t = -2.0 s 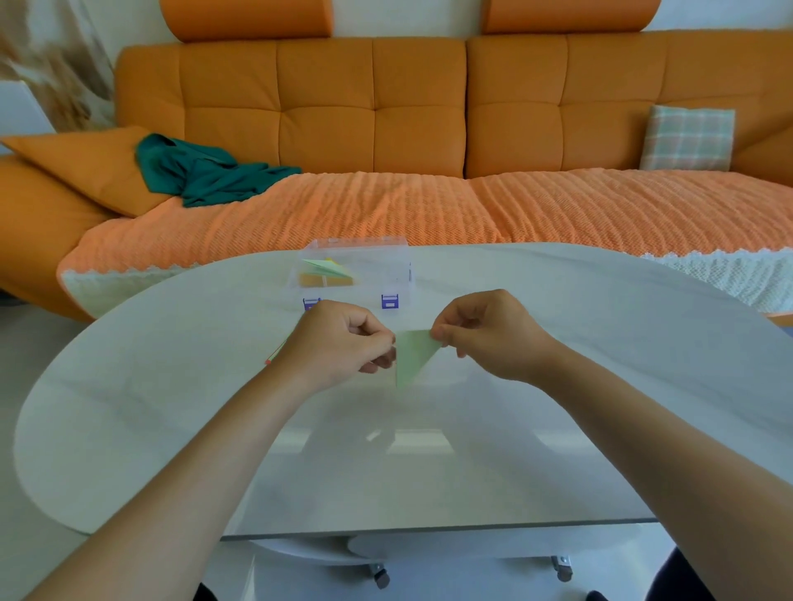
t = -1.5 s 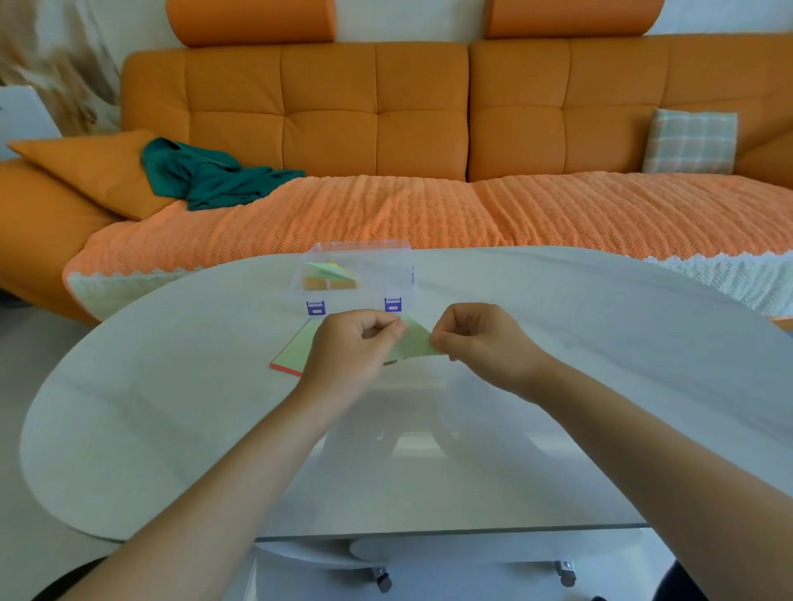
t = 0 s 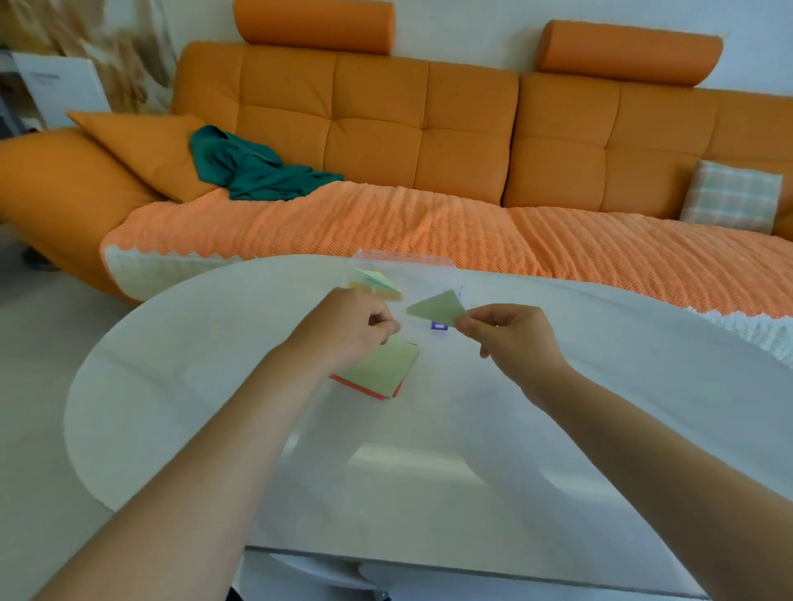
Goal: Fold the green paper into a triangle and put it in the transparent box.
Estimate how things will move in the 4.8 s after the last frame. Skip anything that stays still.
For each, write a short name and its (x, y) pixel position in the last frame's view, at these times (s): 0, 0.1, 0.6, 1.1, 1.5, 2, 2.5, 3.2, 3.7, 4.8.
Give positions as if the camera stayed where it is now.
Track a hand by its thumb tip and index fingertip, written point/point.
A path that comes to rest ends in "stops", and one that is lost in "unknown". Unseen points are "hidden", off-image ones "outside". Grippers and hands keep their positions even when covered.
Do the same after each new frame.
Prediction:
green paper triangle: (440, 309) (432, 285) (378, 263) (371, 273) (364, 285) (376, 276) stops
left hand: (394, 323)/(386, 339) (364, 303)/(361, 317) (353, 298)/(342, 282) (352, 296)/(342, 273) (353, 295)/(343, 272) (343, 290)/(333, 262) (372, 386)/(374, 328) (363, 362)/(367, 336) (365, 359)/(362, 329) (357, 329)/(353, 310)
right hand: (461, 318)/(460, 324) (452, 293)/(449, 299) (397, 266)/(395, 270) (393, 265)/(378, 268) (378, 279)/(363, 276) (398, 262)/(374, 251) (371, 397)/(366, 342) (381, 371)/(379, 339) (387, 344)/(407, 335) (406, 328)/(402, 337)

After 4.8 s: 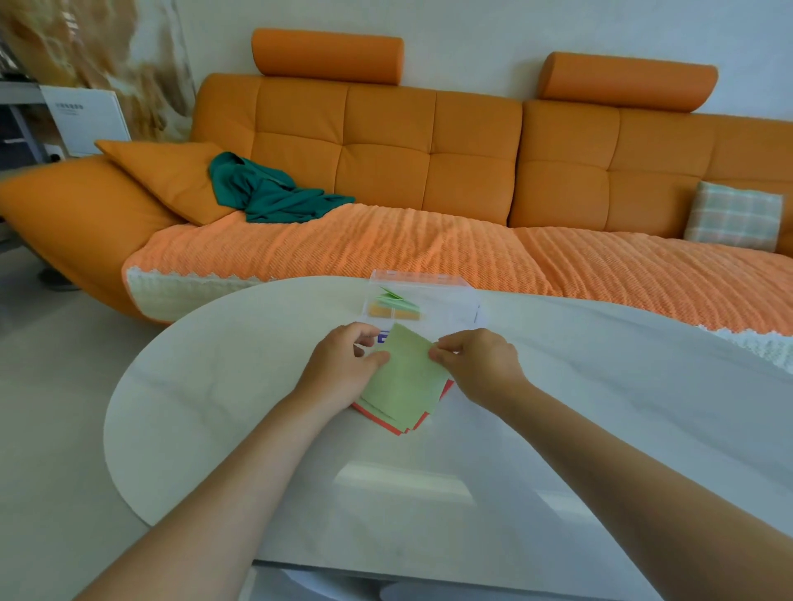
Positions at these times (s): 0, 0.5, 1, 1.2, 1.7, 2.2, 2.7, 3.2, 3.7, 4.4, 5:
green paper sheet: (405, 375) (466, 361) (478, 380) (476, 396) (497, 410) (488, 409) (491, 399) (484, 392) (487, 391) (490, 393) (495, 421)
left hand: (385, 350)/(380, 331) (434, 349)/(435, 338) (465, 365)/(468, 359) (476, 393)/(488, 370) (498, 431)/(506, 427) (499, 430)/(491, 431) (498, 420)/(491, 420) (489, 377)/(491, 361) (492, 373)/(494, 352) (496, 373)/(499, 356) (495, 408)/(507, 410)
right hand: (432, 350)/(428, 358) (513, 353)/(502, 323) (530, 399)/(507, 393) (533, 411)/(507, 409) (515, 389)/(506, 375) (489, 404)/(481, 378) (505, 400)/(499, 368) (510, 379)/(508, 389) (514, 377)/(497, 378) (519, 369)/(506, 371) (511, 399)/(510, 416)

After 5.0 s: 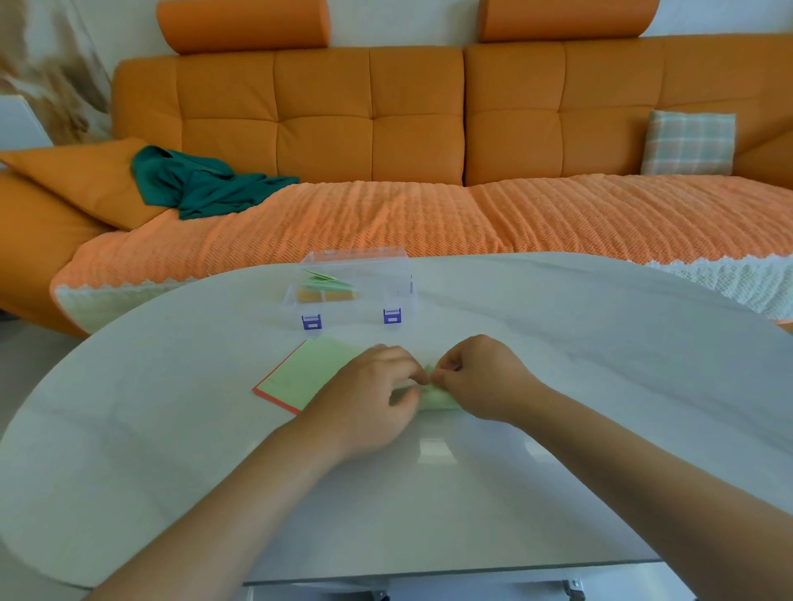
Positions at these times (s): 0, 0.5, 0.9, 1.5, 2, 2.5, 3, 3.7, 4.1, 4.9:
green paper sheet: (432, 393) (430, 403) (441, 404) (440, 403) (436, 398) (424, 405) (419, 401) (440, 401) (447, 403) (418, 385)
left hand: (413, 384)/(428, 383) (420, 406)/(439, 394) (420, 436)/(432, 427) (437, 451)/(438, 428) (448, 456)/(455, 418) (385, 430)/(377, 447) (400, 417)/(406, 382) (444, 446)/(430, 414) (422, 418)/(423, 412) (408, 375)/(412, 377)
right hand: (436, 370)/(438, 388) (433, 375)/(420, 371) (441, 375)/(433, 389) (436, 377)/(424, 375) (471, 438)/(458, 437) (465, 426)/(462, 439) (450, 423)/(442, 432) (484, 414)/(474, 414) (483, 407)/(476, 405) (429, 373)/(425, 376)

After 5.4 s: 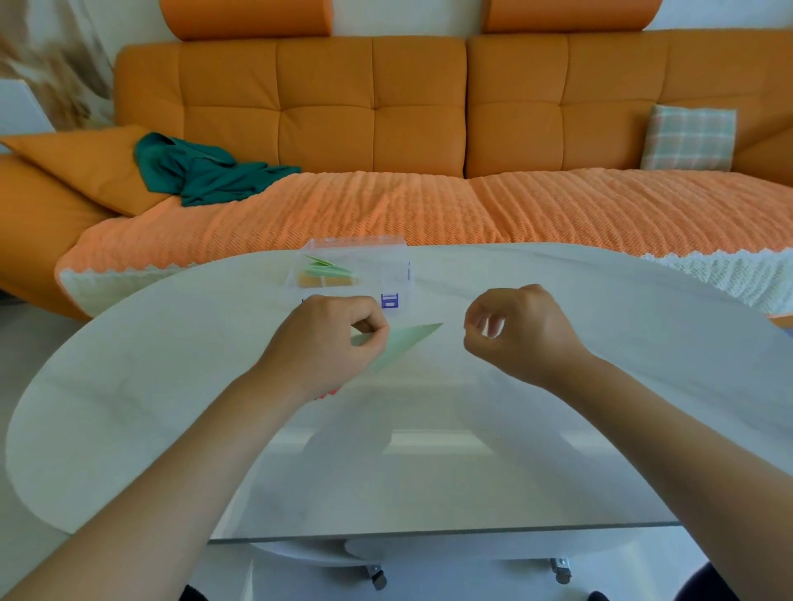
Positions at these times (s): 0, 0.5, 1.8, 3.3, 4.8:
green paper sheet: (394, 343) (421, 353) (407, 341) (423, 347) (429, 394)
left hand: (381, 328)/(380, 339) (419, 334)/(420, 339) (389, 333)/(394, 338) (403, 337)/(406, 321) (395, 387)/(424, 390)
right hand: (473, 330)/(473, 334) (427, 335)/(425, 340) (452, 331)/(425, 294) (429, 333)/(430, 340) (419, 374)/(427, 376)

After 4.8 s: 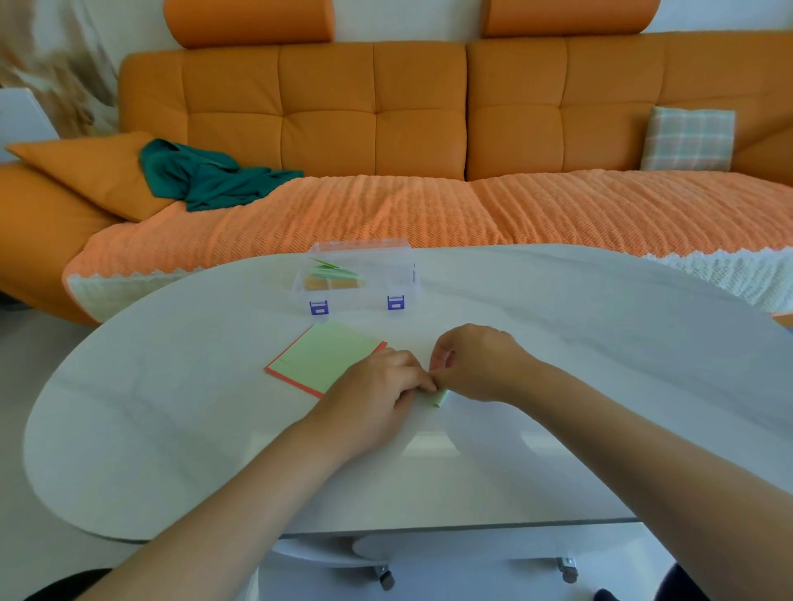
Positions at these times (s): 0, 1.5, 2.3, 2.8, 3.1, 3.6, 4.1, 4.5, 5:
green paper sheet: (437, 393) (443, 394) (445, 387) (442, 387) (434, 385) (431, 376) (426, 384) (424, 380) (416, 367)
left hand: (404, 387)/(432, 389) (454, 407)/(463, 374) (445, 420)/(453, 399) (440, 424)/(440, 406) (448, 398)/(445, 379) (428, 360)/(432, 374) (419, 350)/(424, 366) (418, 351)/(421, 363) (398, 348)/(403, 361)
right hand: (428, 374)/(435, 376) (454, 375)/(459, 369) (451, 377)/(462, 367) (453, 373)/(460, 367) (457, 371)/(450, 365) (435, 369)/(437, 373) (436, 350)/(435, 361) (439, 352)/(438, 361) (462, 337)/(459, 349)

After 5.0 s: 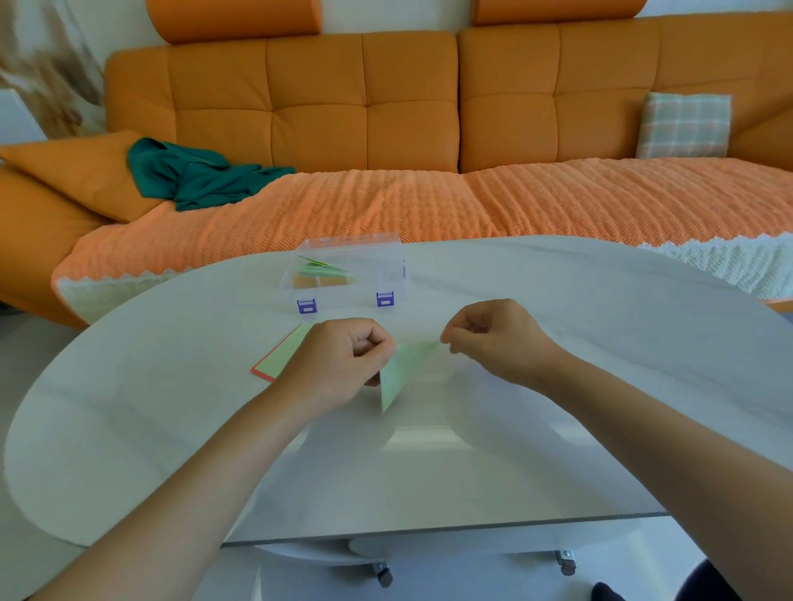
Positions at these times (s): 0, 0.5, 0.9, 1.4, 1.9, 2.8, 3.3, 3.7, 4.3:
green paper sheet: (403, 366) (404, 387) (421, 345) (410, 368) (411, 372) (396, 337) (360, 295) (312, 279) (312, 293)
left hand: (383, 346)/(389, 360) (407, 355)/(411, 368) (363, 332)/(371, 345) (405, 343)/(409, 350) (401, 345)/(406, 357) (377, 325)/(381, 331) (297, 299)/(300, 308) (283, 300)/(279, 276) (287, 307)/(277, 278)
right hand: (449, 334)/(446, 346) (415, 351)/(423, 362) (446, 327)/(449, 339) (416, 339)/(415, 346) (413, 338)/(413, 352) (395, 312)/(393, 320) (378, 293)/(379, 299) (324, 271)/(327, 270) (314, 275)/(324, 292)

